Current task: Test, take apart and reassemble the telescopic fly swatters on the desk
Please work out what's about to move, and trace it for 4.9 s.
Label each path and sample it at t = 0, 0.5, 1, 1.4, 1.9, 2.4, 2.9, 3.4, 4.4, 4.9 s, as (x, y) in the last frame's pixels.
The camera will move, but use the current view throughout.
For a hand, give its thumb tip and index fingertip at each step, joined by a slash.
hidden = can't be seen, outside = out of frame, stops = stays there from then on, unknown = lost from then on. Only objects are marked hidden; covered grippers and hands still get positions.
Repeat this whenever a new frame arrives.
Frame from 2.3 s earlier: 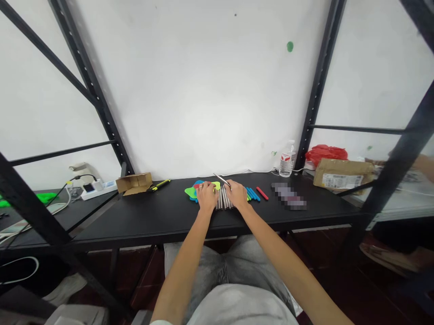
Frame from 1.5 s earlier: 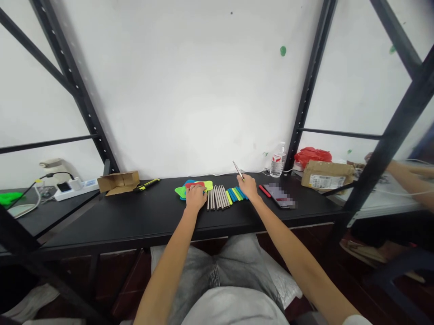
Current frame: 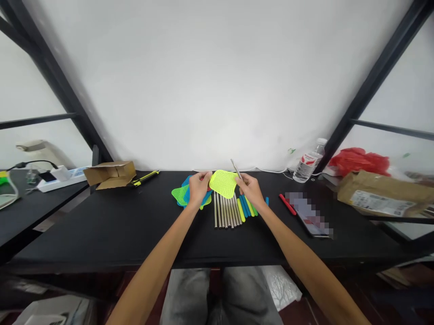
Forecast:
neon yellow swatter head: (223, 183) (223, 184) (204, 170) (195, 177) (194, 184) (198, 186) (198, 185) (198, 185) (188, 180) (175, 181)
metal rod with yellow handle: (238, 172) (237, 175) (228, 189) (232, 197) (236, 200) (235, 199) (234, 200) (235, 200) (229, 199) (221, 192)
left hand: (211, 172)/(212, 175) (218, 180)/(218, 185) (209, 176)/(207, 174) (205, 185)/(201, 182) (204, 190)/(202, 182) (209, 190)/(212, 188) (209, 190)/(209, 187) (213, 193)/(212, 189) (203, 189)/(205, 189) (192, 185)/(195, 185)
right hand: (237, 177)/(233, 177) (236, 180)/(232, 175) (230, 191)/(226, 187) (232, 199)/(229, 194) (236, 201)/(232, 197) (235, 201)/(231, 198) (235, 202)/(231, 198) (235, 202)/(231, 198) (234, 202)/(231, 195) (238, 197)/(238, 195)

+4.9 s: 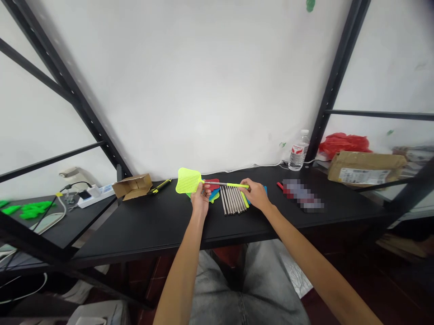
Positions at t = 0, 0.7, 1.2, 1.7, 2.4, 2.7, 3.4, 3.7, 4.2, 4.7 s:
neon yellow swatter head: (189, 181) (192, 180) (190, 181) (208, 173) (207, 177) stops
metal rod with yellow handle: (226, 184) (228, 186) (227, 185) (233, 174) (233, 178) stops
left hand: (202, 182)/(204, 183) (206, 183)/(209, 182) (204, 182)/(208, 184) (216, 194)/(216, 188) (213, 195)/(213, 193) (213, 195)/(213, 193) (213, 196)/(213, 191) (213, 196)/(212, 192) (223, 195)/(220, 201) (222, 198)/(219, 203)
right hand: (240, 187)/(240, 186) (243, 186)/(242, 191) (240, 188)/(239, 186) (245, 174)/(243, 174) (256, 174)/(254, 173) (259, 186)/(258, 186) (271, 186)/(268, 181) stops

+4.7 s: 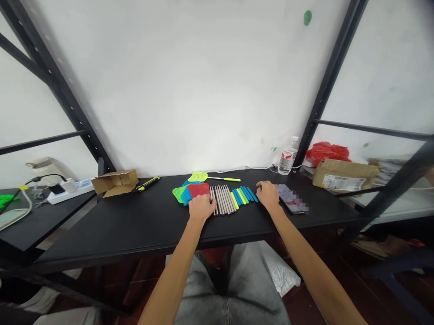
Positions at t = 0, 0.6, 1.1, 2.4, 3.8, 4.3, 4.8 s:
left hand: (212, 199)/(209, 204) (214, 203)/(210, 207) (213, 195)/(210, 203) (215, 189)/(211, 192) (210, 185)/(212, 196) (215, 189)/(214, 194) (218, 192)/(218, 192)
right hand: (262, 188)/(258, 185) (258, 190)/(255, 185) (259, 186)/(255, 182) (234, 199)/(229, 196) stops

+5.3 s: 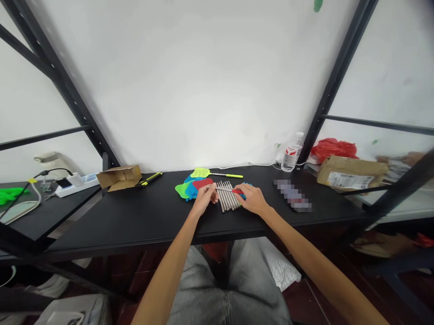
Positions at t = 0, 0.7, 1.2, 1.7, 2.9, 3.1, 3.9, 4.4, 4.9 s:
telescopic metal rod: (218, 189) (219, 188) (212, 187) (212, 188) (222, 176) (221, 178) (220, 182) stops
left hand: (216, 184)/(216, 194) (215, 183)/(215, 192) (213, 182)/(211, 195) (215, 184)/(215, 196) (206, 188)/(206, 185) (204, 184)/(203, 182) (198, 185)/(202, 182) stops
right hand: (236, 193)/(234, 191) (237, 191)/(236, 189) (238, 190)/(237, 189) (239, 190)/(237, 191) (243, 186)/(241, 187) (243, 186)/(241, 188) (241, 189)/(240, 189) stops

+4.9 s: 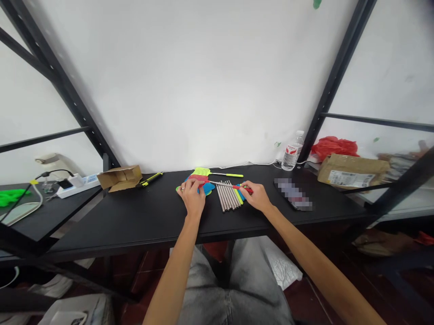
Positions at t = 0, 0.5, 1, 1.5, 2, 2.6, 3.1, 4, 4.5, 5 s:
right hand: (241, 189)/(240, 189) (242, 189)/(241, 188) (243, 189)/(241, 188) (244, 190)/(241, 189) (242, 189)/(240, 188) (244, 186)/(243, 181) (249, 183)/(247, 178) (250, 181)/(251, 189) (247, 183)/(247, 187) (248, 182)/(248, 180)

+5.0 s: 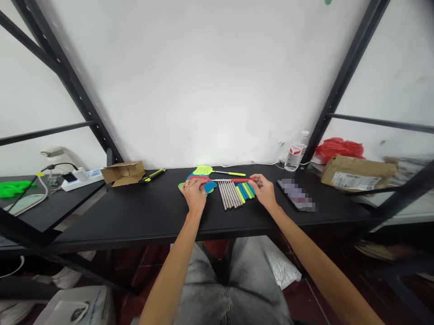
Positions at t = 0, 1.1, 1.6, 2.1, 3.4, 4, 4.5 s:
red swatter head: (199, 181) (200, 180) (199, 180) (200, 180) (210, 160) (200, 162) (200, 170)
telescopic metal rod: (221, 181) (224, 182) (222, 180) (223, 181) (232, 169) (220, 164) (218, 173)
red handle grip: (242, 180) (244, 183) (243, 180) (243, 183) (250, 176) (237, 165) (236, 176)
right hand: (251, 181)/(250, 179) (254, 179)/(253, 189) (250, 182)/(248, 181) (251, 182)/(252, 191) (255, 180)/(255, 177) (241, 165)/(242, 164) (244, 176)/(242, 175)

